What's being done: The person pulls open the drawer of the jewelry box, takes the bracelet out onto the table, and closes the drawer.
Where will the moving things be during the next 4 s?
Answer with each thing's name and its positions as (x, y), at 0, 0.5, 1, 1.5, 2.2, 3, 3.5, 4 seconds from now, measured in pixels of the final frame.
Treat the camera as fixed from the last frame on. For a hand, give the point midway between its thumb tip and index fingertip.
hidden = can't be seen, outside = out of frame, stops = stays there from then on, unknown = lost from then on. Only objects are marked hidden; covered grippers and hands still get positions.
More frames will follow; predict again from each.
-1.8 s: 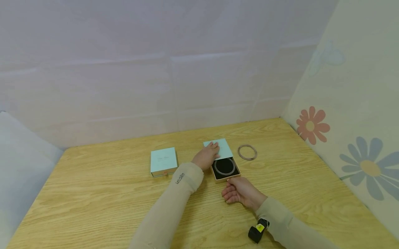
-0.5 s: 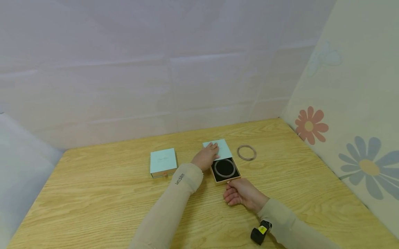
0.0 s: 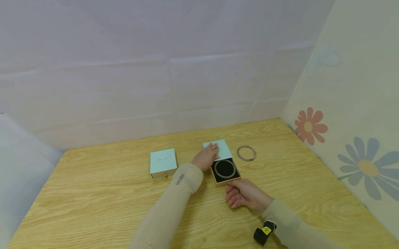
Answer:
grayish-pink bangle bracelet: (225, 169) (225, 169) (225, 169) (224, 169) (223, 168) (228, 163) (232, 162) (235, 162)
right hand: (231, 188) (230, 165) (224, 173) (223, 179) (224, 177) (228, 167) (236, 158) (243, 156)

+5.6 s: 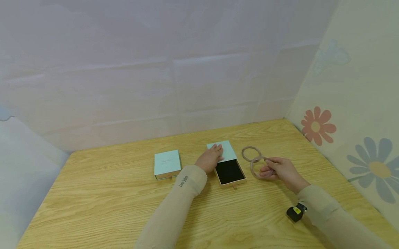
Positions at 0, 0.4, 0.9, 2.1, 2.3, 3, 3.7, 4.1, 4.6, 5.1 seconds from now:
right hand: (271, 161) (270, 162) (270, 163) (273, 170) (274, 171) (274, 172) (274, 171) (266, 173) (260, 180) (251, 186)

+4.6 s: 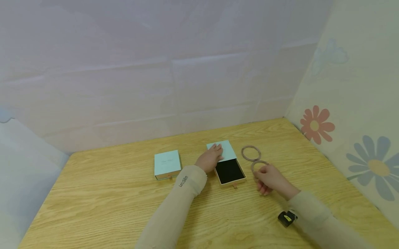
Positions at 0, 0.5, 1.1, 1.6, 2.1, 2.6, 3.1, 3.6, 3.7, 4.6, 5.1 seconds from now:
right hand: (260, 179) (251, 185) (246, 190) (239, 190) (236, 191) (235, 188) (234, 186) (234, 185) stops

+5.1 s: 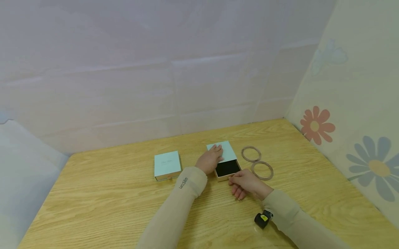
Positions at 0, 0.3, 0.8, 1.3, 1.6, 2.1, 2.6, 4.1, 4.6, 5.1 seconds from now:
right hand: (233, 184) (232, 183) (232, 181) (232, 180) (230, 178) (229, 177) (229, 176) (229, 174) (228, 173) (228, 171)

